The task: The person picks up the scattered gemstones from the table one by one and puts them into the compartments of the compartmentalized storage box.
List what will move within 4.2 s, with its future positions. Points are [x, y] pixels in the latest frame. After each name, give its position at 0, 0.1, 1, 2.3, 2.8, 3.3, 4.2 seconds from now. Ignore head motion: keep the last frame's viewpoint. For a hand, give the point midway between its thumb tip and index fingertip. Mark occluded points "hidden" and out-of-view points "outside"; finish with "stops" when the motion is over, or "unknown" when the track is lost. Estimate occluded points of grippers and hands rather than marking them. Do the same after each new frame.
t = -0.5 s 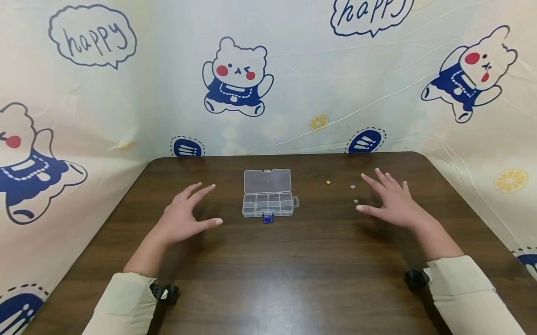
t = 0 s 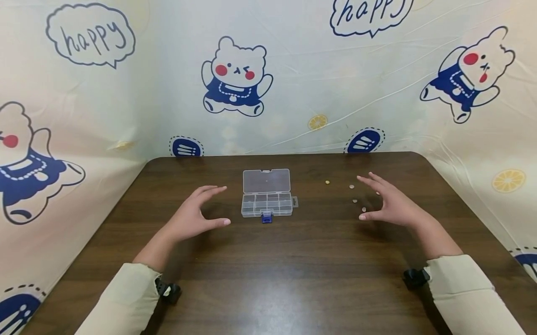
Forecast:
left hand: [220, 205] [222, 205] [233, 202] [239, 203] stops
right hand: [351, 198] [351, 198] [367, 204] [388, 214] [385, 218] [385, 219] [381, 213]

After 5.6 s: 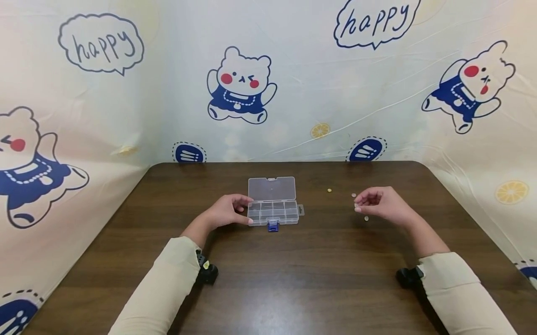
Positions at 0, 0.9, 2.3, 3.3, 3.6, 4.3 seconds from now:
translucent white oval gemstone: [357, 208] [331, 209] [297, 192] [278, 192] [272, 192] [257, 200]
right hand: [349, 207] [323, 208] [287, 193] [270, 194] [263, 193] [253, 200]

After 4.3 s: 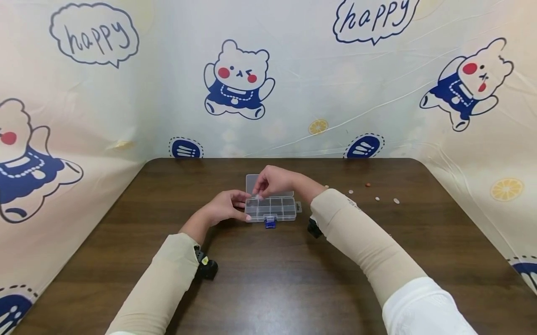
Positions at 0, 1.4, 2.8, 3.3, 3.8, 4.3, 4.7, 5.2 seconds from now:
right hand: [250, 197] [251, 199] [264, 201] [273, 201] [285, 199] [297, 195] [306, 193] [315, 189]

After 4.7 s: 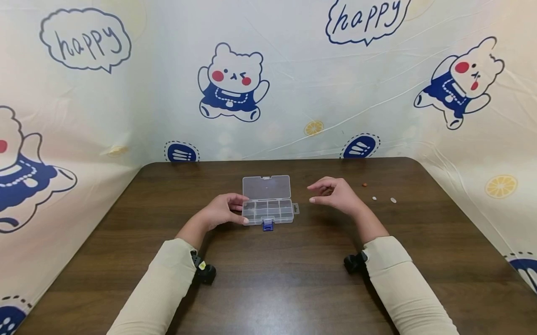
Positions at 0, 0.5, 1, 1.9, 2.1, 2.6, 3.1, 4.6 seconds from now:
small yellow gemstone: [323, 187] [323, 187] [323, 187] [323, 187] [323, 187] [323, 188] [322, 189] [300, 188]
right hand: [302, 194] [311, 190] [316, 186] [318, 188] [318, 189] [317, 189] [314, 189] [292, 190]

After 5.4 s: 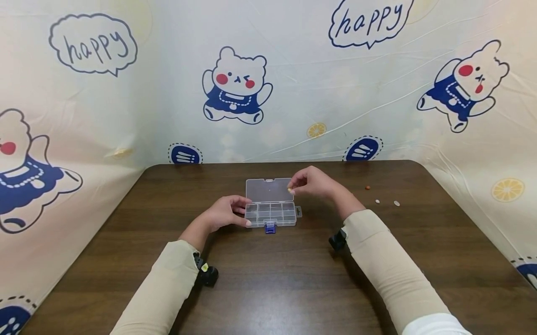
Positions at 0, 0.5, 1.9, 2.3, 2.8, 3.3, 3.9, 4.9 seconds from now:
small yellow gemstone: [290, 190] [283, 190] [264, 199] [266, 202] [268, 209] stops
right hand: [282, 192] [276, 191] [257, 201] [258, 203] [258, 202] [259, 197] [262, 196] [289, 196]

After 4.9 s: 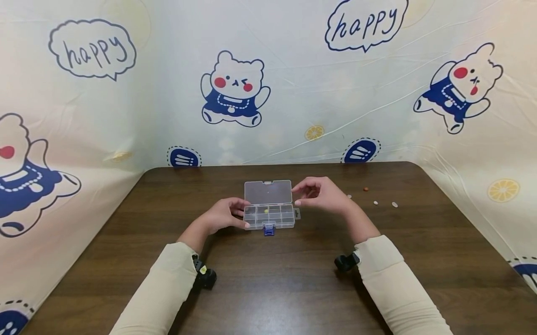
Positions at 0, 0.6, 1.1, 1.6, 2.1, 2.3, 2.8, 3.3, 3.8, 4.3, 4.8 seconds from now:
right hand: [287, 198] [301, 201] [317, 201] [332, 203] [341, 208] [347, 210] [354, 214] [355, 220] [354, 222] [354, 219] [348, 212]

